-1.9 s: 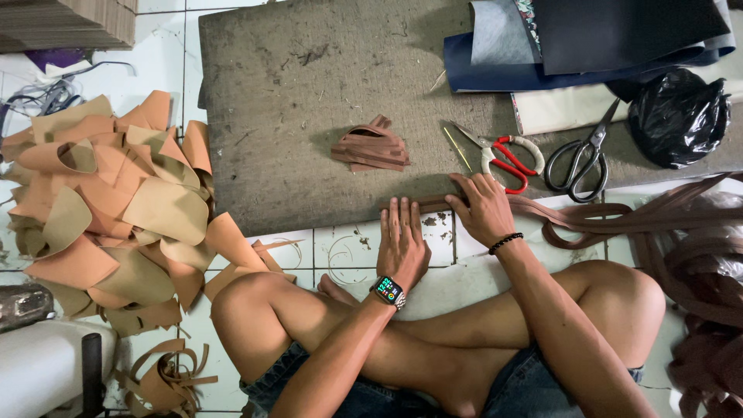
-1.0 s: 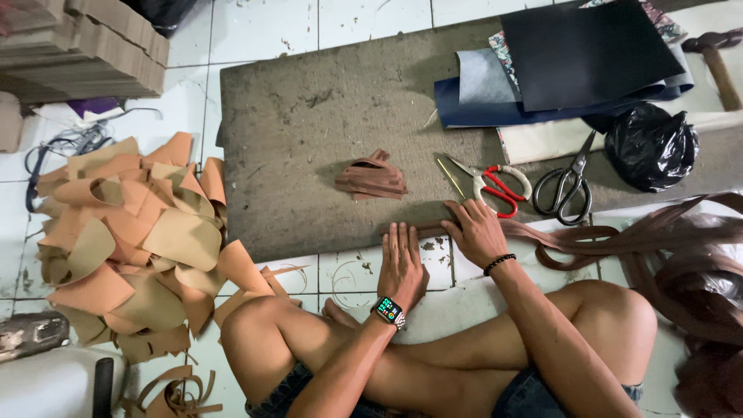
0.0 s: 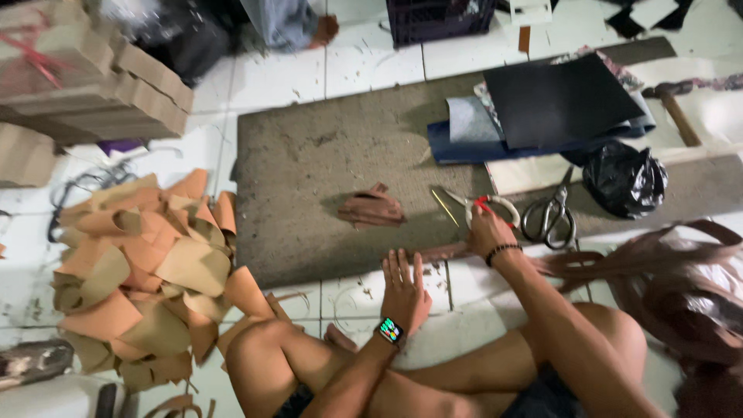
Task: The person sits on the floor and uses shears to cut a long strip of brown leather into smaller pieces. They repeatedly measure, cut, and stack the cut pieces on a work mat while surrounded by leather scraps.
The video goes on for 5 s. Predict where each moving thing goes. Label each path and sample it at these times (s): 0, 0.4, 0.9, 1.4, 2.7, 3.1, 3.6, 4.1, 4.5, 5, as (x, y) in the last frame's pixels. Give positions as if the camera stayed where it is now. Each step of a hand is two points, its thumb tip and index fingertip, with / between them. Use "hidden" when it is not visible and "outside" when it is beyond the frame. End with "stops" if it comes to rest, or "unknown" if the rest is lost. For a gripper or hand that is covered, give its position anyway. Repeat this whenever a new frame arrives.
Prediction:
red and white handled shears: (478, 207) (499, 202) (517, 255) (477, 276) (453, 301) (450, 298) stops
long brown leather strip: (536, 264) (520, 256) (482, 248) (516, 255) stops
right hand: (472, 231)/(475, 215) (504, 214)/(500, 197) (532, 270)/(516, 235) (480, 280)/(472, 258) (438, 295)/(443, 311) (434, 290)/(441, 302) (438, 287)/(445, 297) (435, 286)/(442, 294) stops

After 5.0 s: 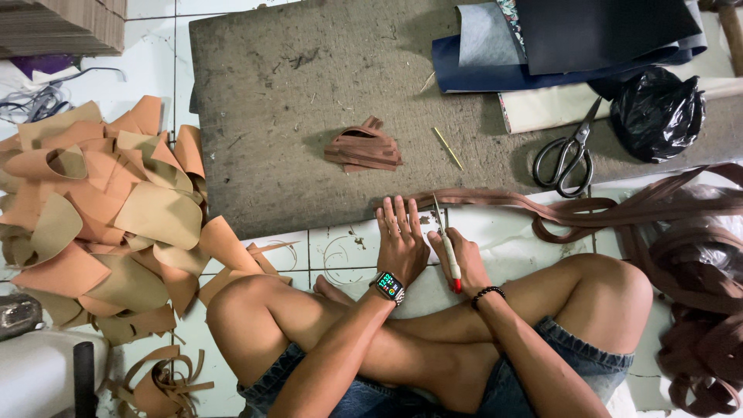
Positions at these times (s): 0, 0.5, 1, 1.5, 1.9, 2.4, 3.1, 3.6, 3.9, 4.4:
red and white handled shears: (448, 248) (446, 257) (442, 253) (441, 253) (440, 254) (440, 254) (460, 241) (481, 208) (489, 154) (498, 156)
long brown leather strip: (528, 203) (533, 209) (529, 204) (530, 203) (531, 202) (532, 203) (535, 205) (550, 207) (569, 204) (547, 225)
short brown leather piece: hidden hidden hidden hidden hidden hidden (398, 191) (368, 159) stops
left hand: (419, 233)/(412, 200) (406, 206)/(401, 186) (414, 206)/(409, 212) (416, 209)/(411, 213) (415, 209)/(410, 214) (415, 213)/(411, 216) (395, 182)/(393, 187) (419, 215)/(417, 198) (422, 218)/(420, 212) (384, 210)/(376, 210)
right hand: (431, 234)/(441, 247) (430, 250)/(439, 249) (428, 246)/(430, 250) (426, 247)/(428, 252) (425, 246)/(433, 250) (423, 245)/(430, 251) (443, 228)/(440, 244) (481, 209)/(488, 186) (499, 163)/(505, 143) (457, 202)/(460, 200)

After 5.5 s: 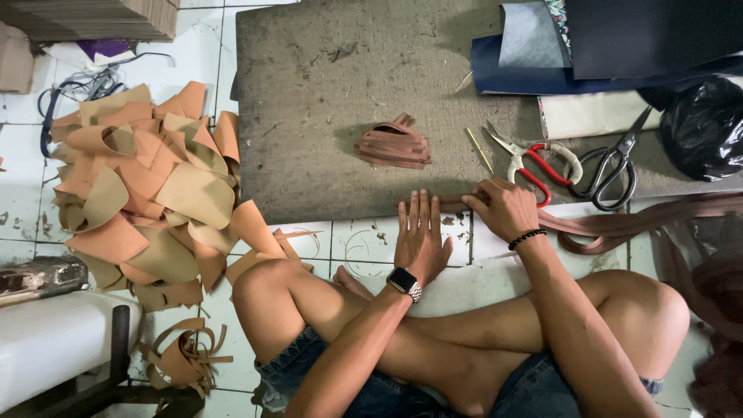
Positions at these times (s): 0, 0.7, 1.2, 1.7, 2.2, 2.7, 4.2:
red and white handled shears: (532, 165) (532, 165) (532, 165) (532, 165) (532, 165) (523, 159) (477, 266)
long brown leather strip: (555, 223) (557, 222) (556, 222) (557, 221) (574, 222) (622, 223) (560, 203)
left hand: (450, 239)/(435, 198) (450, 242)/(438, 199) (450, 241)/(438, 198) (449, 241)/(440, 197) (452, 242)/(454, 198) stops
right hand: (466, 199)/(479, 194) (469, 197)/(480, 192) (470, 198)/(479, 193) (470, 199)/(480, 194) (485, 195)/(494, 192) (532, 181)/(534, 145) (462, 253)/(468, 264)

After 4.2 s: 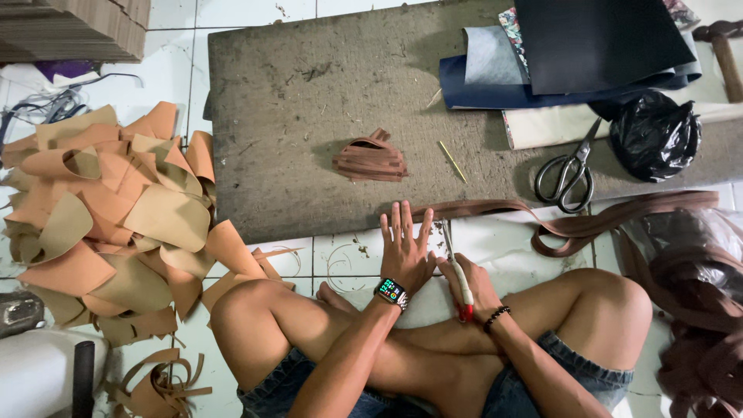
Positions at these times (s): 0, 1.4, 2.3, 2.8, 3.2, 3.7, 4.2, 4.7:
red and white handled shears: (457, 274) (449, 271) (449, 266) (449, 264) (449, 266) (465, 256) (479, 242) (508, 176)
long brown leather strip: (529, 210) (534, 225) (529, 216) (531, 215) (533, 213) (537, 216) (537, 216) (544, 219)
short brown leather piece: hidden hidden hidden hidden hidden (412, 215) (373, 172) (373, 172)
left hand: (433, 254)/(430, 209) (415, 204)/(415, 188) (425, 215)/(421, 219) (424, 220)/(421, 225) (428, 222)/(423, 226) (415, 209)/(415, 214) (390, 210)/(391, 208) (422, 246)/(425, 237)
right hand: (442, 262)/(448, 273) (433, 265)/(443, 272) (432, 256)/(435, 263) (431, 257)/(437, 263) (434, 257)/(439, 262) (448, 242)/(453, 260) (479, 237)/(480, 214) (479, 201)/(481, 206)

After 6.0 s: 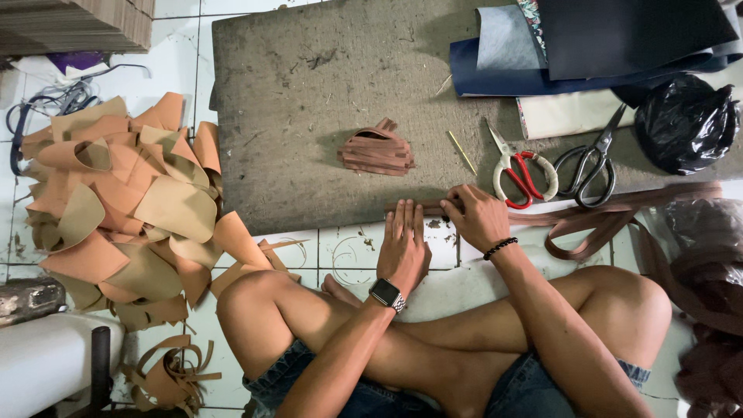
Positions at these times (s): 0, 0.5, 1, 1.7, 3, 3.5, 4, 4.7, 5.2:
red and white handled shears: (518, 170) (518, 170) (518, 170) (519, 157) (462, 267) (460, 266) (457, 263) (456, 261) (449, 268)
long brown leather strip: (536, 218) (537, 217) (540, 216) (510, 212) (541, 218) (540, 218) (539, 218) (541, 218) (542, 210)
left hand: (423, 244)/(419, 208) (423, 244)/(417, 207) (428, 248)/(423, 207) (434, 252)/(435, 207) (442, 252)/(434, 206) (443, 249)/(434, 206) (442, 248)/(435, 206) (445, 248)/(435, 205) (417, 202)/(417, 192)
right hand: (443, 203)/(451, 198) (450, 199)/(457, 193) (453, 197)/(458, 192) (521, 176)/(532, 144) (444, 255)/(451, 265) (443, 254)/(450, 262) (445, 253)/(450, 258) (446, 255)/(449, 253) (433, 263)/(441, 261)

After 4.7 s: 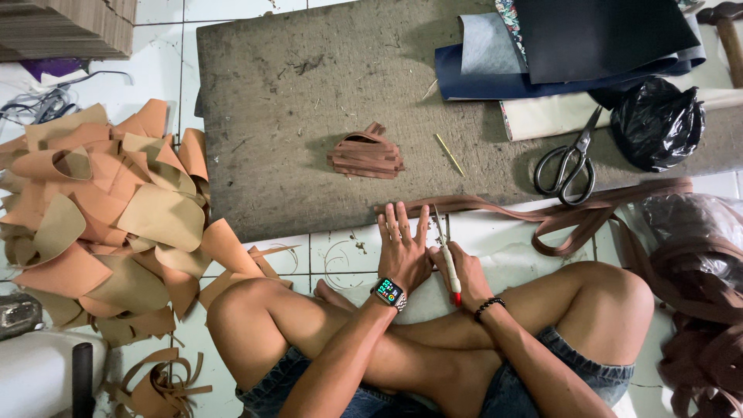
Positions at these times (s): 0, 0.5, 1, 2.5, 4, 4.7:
red and white handled shears: (448, 261) (442, 268) (446, 260) (442, 263) (479, 237) (518, 165)
long brown leather strip: (528, 216) (530, 208) (529, 210) (531, 208) (545, 212) (545, 212)
left hand: (437, 249)/(425, 207) (409, 204)/(408, 194) (420, 214)/(414, 218) (419, 219)/(414, 221) (364, 156)/(363, 136) (376, 178)/(375, 172)
right hand: (438, 256)/(440, 254) (425, 264)/(433, 262) (431, 258)/(429, 262) (427, 254)/(429, 259) (460, 228)/(459, 236) (485, 191)/(490, 179)

